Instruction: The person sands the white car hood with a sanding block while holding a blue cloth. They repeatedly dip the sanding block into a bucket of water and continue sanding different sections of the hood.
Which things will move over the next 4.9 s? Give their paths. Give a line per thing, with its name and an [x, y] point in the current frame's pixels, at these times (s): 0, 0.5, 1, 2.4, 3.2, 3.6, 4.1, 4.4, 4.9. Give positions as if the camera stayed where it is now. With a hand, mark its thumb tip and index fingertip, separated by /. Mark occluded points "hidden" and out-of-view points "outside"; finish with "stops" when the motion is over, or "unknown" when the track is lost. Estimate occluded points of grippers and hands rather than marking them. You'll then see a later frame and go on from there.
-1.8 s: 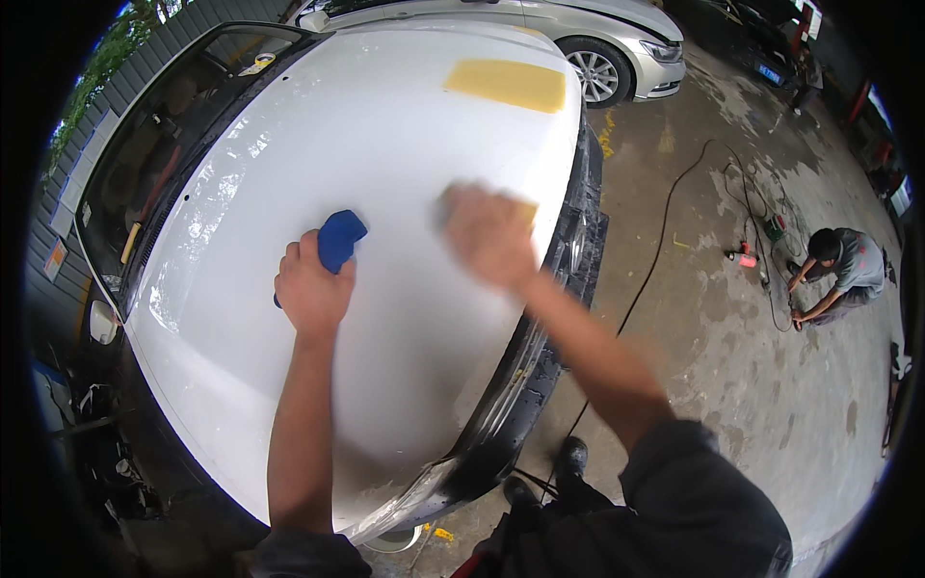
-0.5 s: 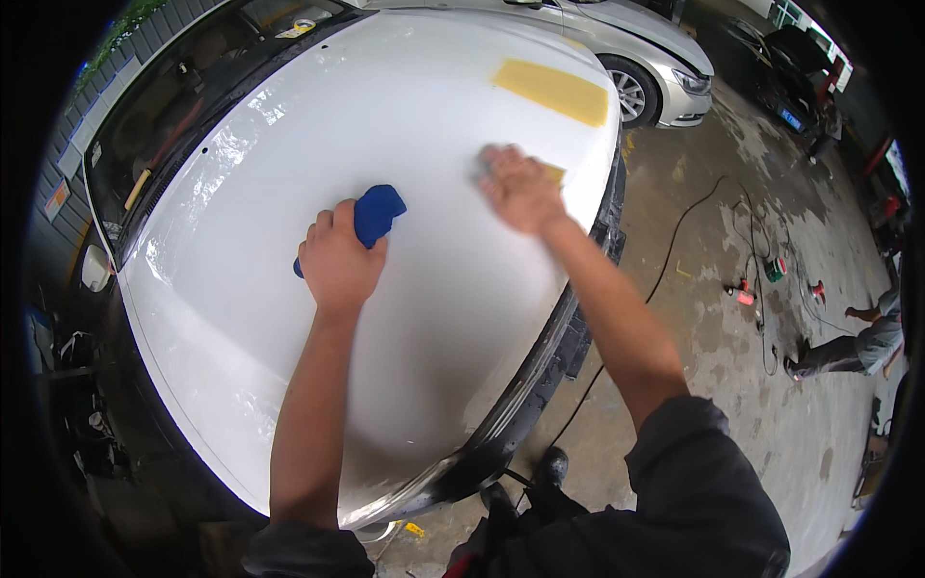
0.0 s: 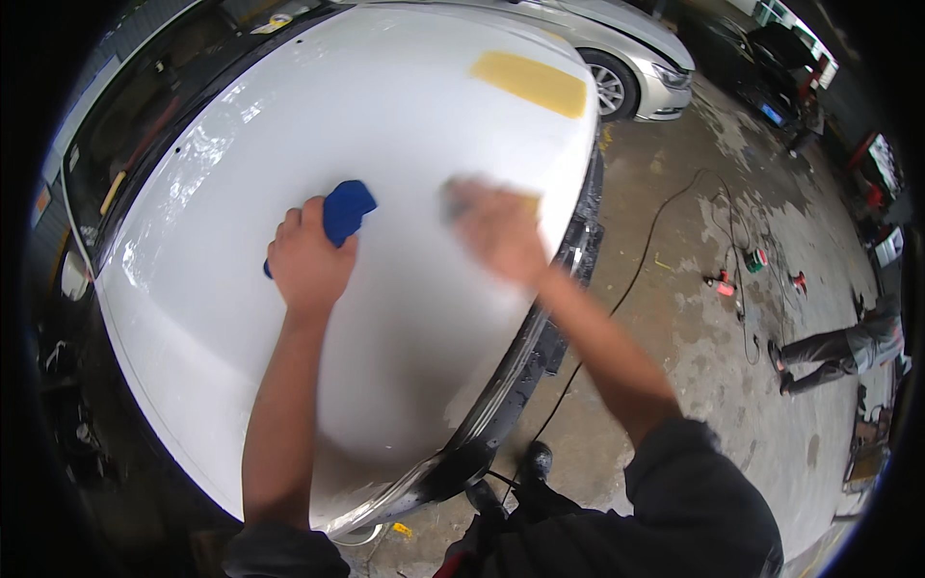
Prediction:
blue cloth: [341, 214] [326, 229] [318, 233] [489, 145] [442, 173] stops
sanding block with yellow sandpaper: [491, 205] [506, 202] [508, 206] [563, 174] [560, 154] [567, 149] [577, 126] [570, 136] [578, 132]
left hand: [340, 235]/[321, 203] [327, 247]/[309, 217] [320, 254]/[301, 223] [516, 142]/[505, 138] [457, 174]/[449, 163] [458, 173]/[449, 162] [460, 172]/[454, 160] [453, 176]/[446, 164] [452, 178]/[445, 167]
right hand: [464, 230]/[458, 200] [484, 225]/[480, 196] [493, 234]/[485, 200] [541, 172]/[550, 149] [542, 154]/[541, 132] [555, 152]/[552, 131] [562, 126]/[564, 107] [563, 138]/[550, 122] [566, 126]/[559, 112]

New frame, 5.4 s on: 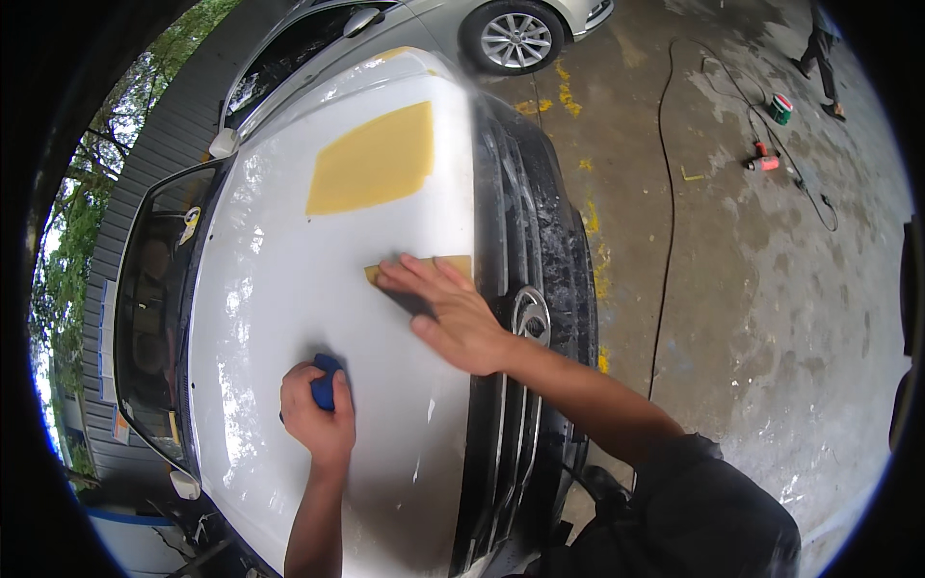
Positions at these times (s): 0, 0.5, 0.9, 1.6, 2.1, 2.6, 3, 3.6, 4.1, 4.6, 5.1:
blue cloth: [322, 383] [325, 373] [324, 378] [325, 383] [330, 373] [332, 370] [334, 367] [329, 383] [325, 378] [329, 368] [326, 380]
sanding block with yellow sandpaper: [416, 280] [443, 170] [424, 219] [401, 350] [417, 248] [424, 221] [426, 222] [426, 326] [425, 254] [455, 183] [423, 262]
left hand: [336, 374]/[320, 374] [339, 365]/[322, 365] [340, 368]/[322, 367] [338, 377]/[322, 377] [342, 362]/[325, 362] [343, 352]/[324, 353] [347, 356]/[328, 356] [343, 375]/[326, 374] [340, 363]/[322, 362] [343, 358]/[326, 356] [341, 369]/[323, 368]
right hand: [409, 324]/[392, 278] [416, 195]/[416, 166] [405, 250]/[396, 213] [402, 391]/[377, 366] [407, 277]/[401, 266] [413, 234]/[415, 217] [420, 235]/[420, 221] [434, 350]/[413, 323] [414, 274]/[409, 246] [426, 195]/[431, 166] [399, 312]/[389, 257]

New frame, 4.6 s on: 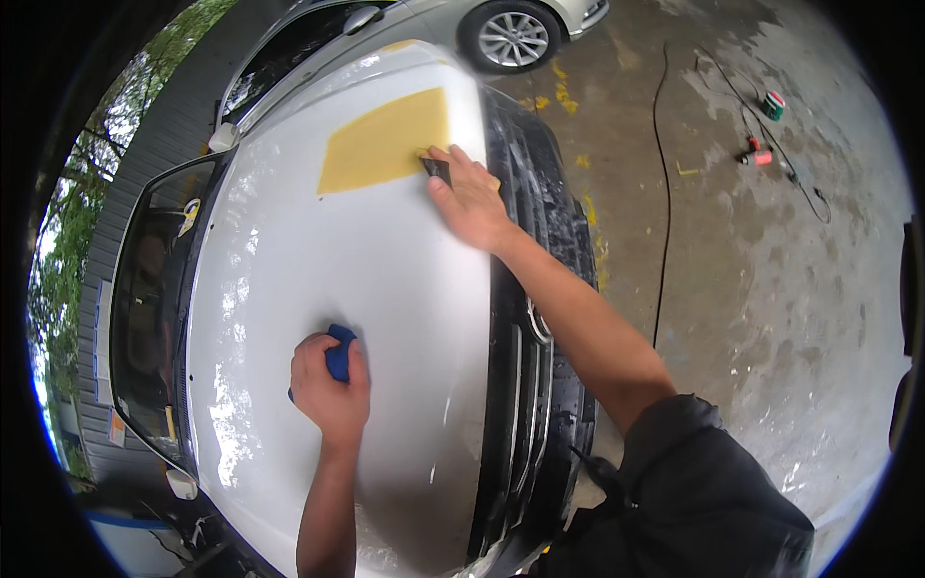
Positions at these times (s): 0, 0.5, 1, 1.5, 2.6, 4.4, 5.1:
blue cloth: [335, 355] [332, 368] [330, 371] [333, 359] [334, 373] [333, 544] [330, 540]
sanding block with yellow sandpaper: [454, 172] [426, 248] [421, 240] [440, 164] [428, 285] [406, 408] [418, 471]
left hand: [349, 344]/[333, 343] [347, 356]/[330, 356] [341, 360]/[325, 358] [343, 349]/[328, 346] [349, 356]/[334, 363] [345, 530]/[332, 537] [340, 529]/[330, 535]
right hand: [428, 182]/[430, 158] [404, 298]/[393, 244] [410, 278]/[393, 228] [419, 184]/[412, 151] [413, 322]/[398, 288] [400, 431]/[381, 398] [407, 489]/[394, 449]

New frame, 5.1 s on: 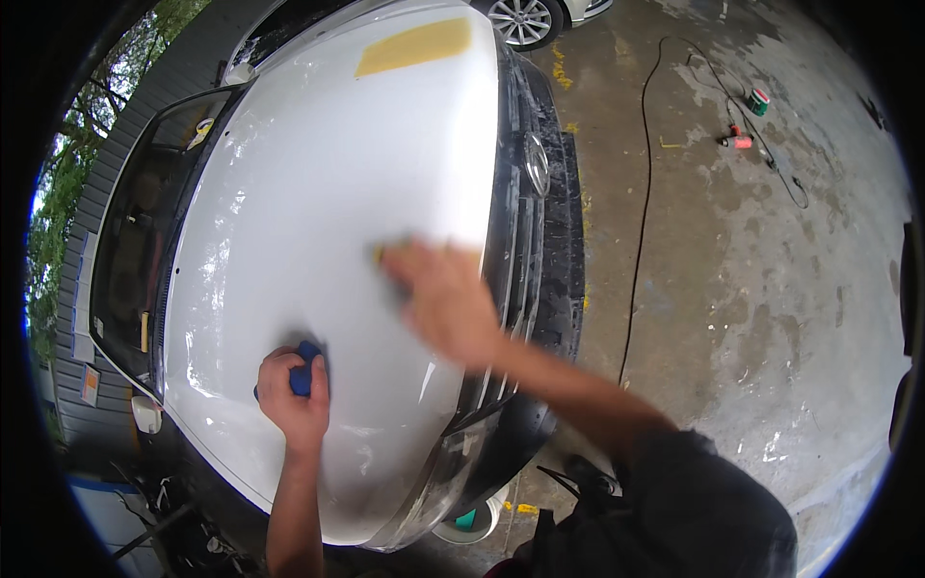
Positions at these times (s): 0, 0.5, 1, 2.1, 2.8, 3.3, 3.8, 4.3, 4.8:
blue cloth: [299, 371] [299, 376] [299, 381] [307, 351] [332, 361] [323, 345] [329, 336] [316, 357] [314, 356]
sanding block with yellow sandpaper: [423, 266] [429, 260] [432, 225] [471, 184] [419, 329] [450, 225] [463, 199] [415, 305] [408, 360]
left hand: [314, 359]/[300, 363] [316, 364]/[300, 366] [314, 366]/[299, 369] [322, 342]/[308, 345] [340, 347]/[329, 352] [336, 333]/[320, 338] [341, 327]/[324, 331] [336, 332]/[320, 336] [328, 337]/[315, 342]
right hand: [410, 281]/[402, 243] [411, 263]/[407, 219] [425, 227]/[412, 192] [436, 214]/[443, 181] [393, 349]/[390, 307] [412, 257]/[412, 219] [413, 242]/[420, 203] [391, 345]/[391, 293] [388, 377]/[380, 328]

